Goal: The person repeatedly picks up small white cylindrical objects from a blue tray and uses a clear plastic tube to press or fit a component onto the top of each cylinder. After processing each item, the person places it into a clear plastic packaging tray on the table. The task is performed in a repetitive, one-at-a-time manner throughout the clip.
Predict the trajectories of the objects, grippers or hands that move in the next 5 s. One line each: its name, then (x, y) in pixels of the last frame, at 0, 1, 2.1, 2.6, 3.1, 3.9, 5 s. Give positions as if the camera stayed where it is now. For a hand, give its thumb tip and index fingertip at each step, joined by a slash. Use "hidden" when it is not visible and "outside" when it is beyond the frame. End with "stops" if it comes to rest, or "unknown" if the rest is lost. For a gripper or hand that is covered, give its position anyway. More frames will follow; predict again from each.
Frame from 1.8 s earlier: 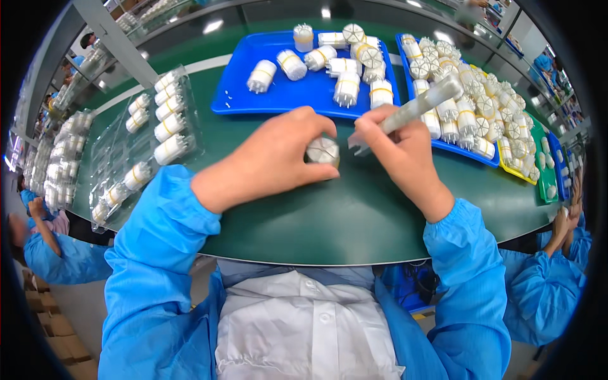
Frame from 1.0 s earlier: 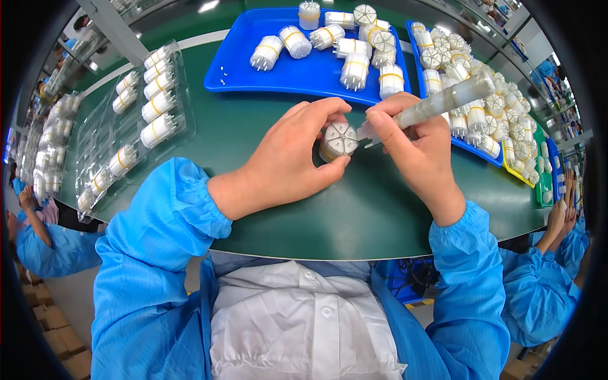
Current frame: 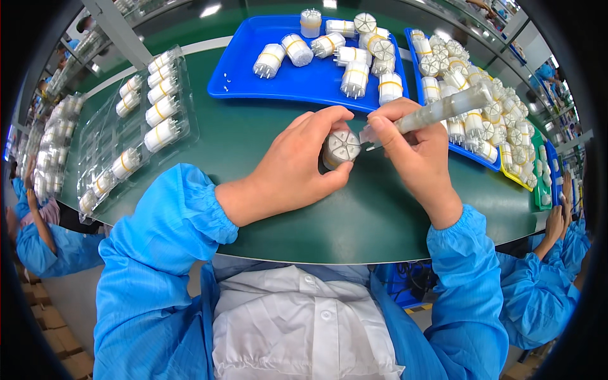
clear plastic tube tool: (429, 114) (420, 119) (410, 120) (426, 115) (432, 114) (421, 118) (417, 118)
white cylinder with yellow band: (342, 148) (336, 144) (246, 120) stops
white cylinder with yellow band: (269, 61) (269, 61) (289, 59) (341, 150) stops
left hand: (347, 168)/(348, 116) (336, 167)/(337, 117) (298, 68)/(292, 43) (345, 171)/(350, 120) (345, 168)/(349, 118) (344, 167)/(352, 116) (353, 169)/(356, 119)

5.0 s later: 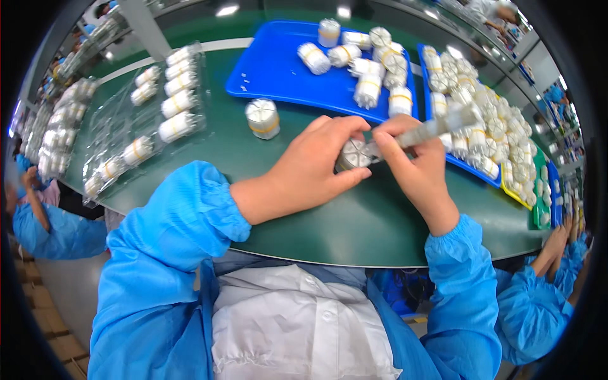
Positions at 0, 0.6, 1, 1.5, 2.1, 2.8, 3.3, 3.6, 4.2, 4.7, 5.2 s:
clear plastic tube tool: (425, 131) (419, 133) (416, 136) (412, 136) (402, 137) (434, 125) (423, 128) (427, 124) stops
white cylinder with yellow band: (263, 119) (267, 113) (149, 79) (143, 104) stops
white cylinder with yellow band: (354, 155) (217, 119) (155, 108) (141, 125) stops
white cylinder with yellow band: (313, 58) (313, 58) (313, 58) (313, 58) (317, 62) (349, 141) (348, 146) (351, 150) stops
left hand: (361, 174)/(367, 127) (273, 128)/(263, 88) (163, 77)/(149, 66) (145, 80)/(140, 84) (311, 57)/(327, 42) (352, 166)/(357, 130) (355, 168)/(357, 129) (352, 166)/(364, 129) (356, 165)/(364, 120) (357, 165)/(363, 123) (357, 167)/(365, 126)
right hand: (377, 137)/(379, 137) (375, 137)/(380, 141) (377, 139)/(382, 142) (372, 141)/(377, 144) (364, 145)/(370, 145) (385, 126)/(386, 126) (371, 137)/(373, 137) (378, 131)/(380, 132) stops

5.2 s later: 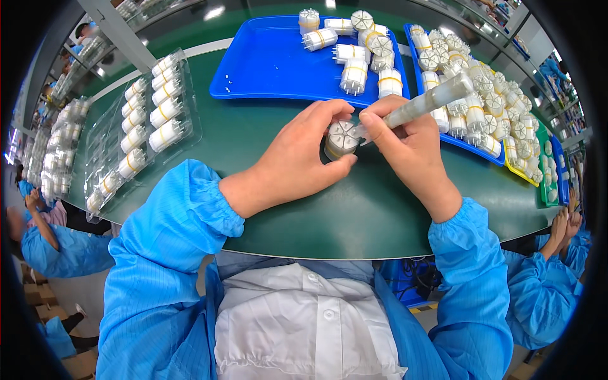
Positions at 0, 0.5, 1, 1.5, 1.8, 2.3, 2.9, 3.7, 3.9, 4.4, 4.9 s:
clear plastic tube tool: (418, 106) (434, 92) (436, 92) (429, 104) (423, 103) (427, 102) (422, 104) (426, 103) (422, 102) (427, 107) (421, 108)
white cylinder with yellow band: (341, 140) (276, 105) (275, 107) (275, 107) (275, 107) (275, 107) (275, 107) (275, 107) (275, 107) (275, 107) (266, 96)
white cylinder with yellow band: (354, 76) (354, 76) (357, 67) (341, 131) (345, 133) (346, 136) (349, 140) (348, 140) (352, 142) (285, 152) (254, 137)
left hand: (348, 156)/(351, 112) (288, 112)/(284, 81) (369, 98)/(368, 83) (350, 149)/(350, 112) (355, 153)/(355, 113) (351, 152)/(356, 106) (358, 157)/(354, 111) (349, 154)/(352, 106) (353, 160)/(359, 109) (295, 169)/(290, 109) (273, 109)/(261, 80)
right hand: (363, 120)/(365, 118) (387, 96)/(386, 101) (391, 96)/(390, 100) (375, 113)/(376, 115) (370, 113)/(372, 117) (374, 109)/(376, 113) (370, 115)/(373, 115) (373, 116)/(375, 116) (372, 115)/(374, 115) (382, 111)/(381, 113) (381, 115)/(383, 117)

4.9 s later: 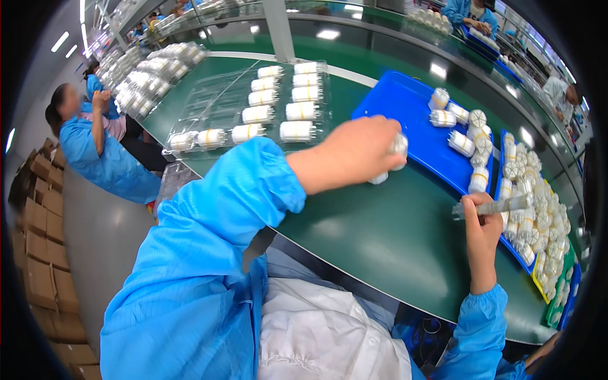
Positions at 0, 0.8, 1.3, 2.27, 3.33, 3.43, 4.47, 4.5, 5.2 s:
clear plastic tube tool: (494, 206) (491, 211) (481, 213) (509, 208) (497, 212) (493, 212) (497, 205) stops
white cylinder with yellow band: (397, 148) (238, 79) (246, 79) (271, 80) stops
white cylinder with yellow band: (379, 176) (229, 88) (239, 89) (265, 93) stops
white cylinder with yellow band: (438, 99) (438, 99) (438, 99) (437, 197) (442, 209) (442, 210) (441, 208) (442, 207) (436, 205)
left hand: (397, 161)/(395, 132) (249, 56)/(239, 57) (377, 51)/(370, 49) (429, 209)/(451, 175) (437, 222)/(453, 194) (436, 222)/(453, 196) (434, 220)/(453, 186) (434, 219)/(454, 186) (432, 219)/(451, 182)
right hand: (465, 201)/(466, 203) (464, 203)/(464, 206) (450, 204)/(454, 204) (472, 196)/(471, 196) (462, 201)/(462, 203) (457, 204)/(459, 204) (460, 200)/(460, 201) (459, 200)/(459, 201) (467, 197)/(464, 198)

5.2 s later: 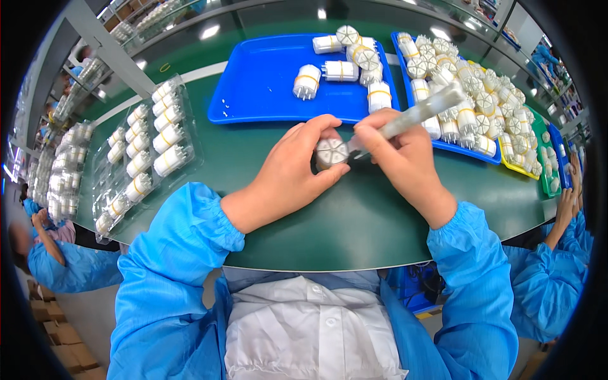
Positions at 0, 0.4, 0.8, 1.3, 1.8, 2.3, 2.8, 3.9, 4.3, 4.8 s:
clear plastic tube tool: (410, 118) (411, 113) (426, 106) (418, 111) (427, 108) (421, 108) (419, 109) (420, 107) (403, 114) (412, 118)
white cylinder with yellow band: (332, 154) (261, 134) (261, 134) (261, 134) (261, 134) (261, 134) (261, 134) (261, 134) (261, 134) (148, 119)
white cylinder with yellow band: (307, 82) (307, 82) (324, 80) (344, 148) (345, 148) (345, 148) (346, 148) (341, 167) (238, 153) (152, 147)
left hand: (339, 168)/(337, 120) (300, 103)/(295, 86) (330, 98)/(324, 74) (353, 171)/(352, 130) (351, 165)/(351, 129) (350, 161)/(348, 119) (349, 162)/(346, 122) (347, 184)/(349, 142) (249, 156)/(237, 108) (153, 114)/(147, 106)
right hand: (363, 127)/(362, 129) (362, 126)/(366, 126) (375, 117)/(377, 118) (366, 126)/(370, 127) (370, 122)/(373, 126) (371, 122)/(372, 123) (369, 123)/(371, 124) (374, 118)/(375, 118) (362, 126)/(364, 128) (374, 127)/(378, 130)

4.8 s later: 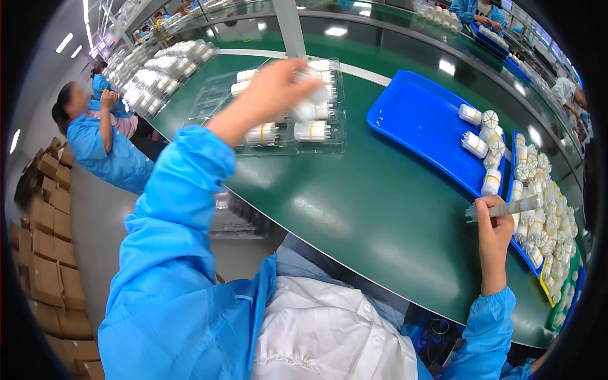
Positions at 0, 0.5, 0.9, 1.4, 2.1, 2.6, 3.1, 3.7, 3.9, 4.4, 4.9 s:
clear plastic tube tool: (505, 209) (504, 208) (489, 212) (483, 215) (511, 208) (510, 210) (508, 208) (513, 208) (510, 205) stops
white cylinder with yellow band: (313, 84) (237, 101) (247, 102) (265, 104) stops
white cylinder with yellow band: (303, 109) (234, 117) stops
white cylinder with yellow band: (489, 120) (489, 120) (489, 120) (489, 120) (446, 214) (447, 212) (447, 210) (447, 209) (449, 212) (451, 212) (408, 155)
white cylinder with yellow band: (470, 114) (470, 114) (470, 114) (467, 111) (463, 132) stops
left hand: (317, 82)/(308, 71) (242, 84)/(231, 79) (300, 68)/(293, 66) (458, 117)/(462, 98) (436, 229)/(456, 201) (444, 224)/(464, 192) (438, 218)/(459, 184) (444, 223)/(463, 186) (443, 227)/(467, 189) (444, 229)/(467, 186) (398, 161)/(414, 126)
right hand: (479, 202)/(479, 205) (476, 202)/(477, 207) (461, 208)/(462, 211) (460, 210)/(466, 212) (476, 202)/(475, 201) (475, 204)/(475, 205) (474, 204)/(474, 204) (478, 200)/(476, 201) stops

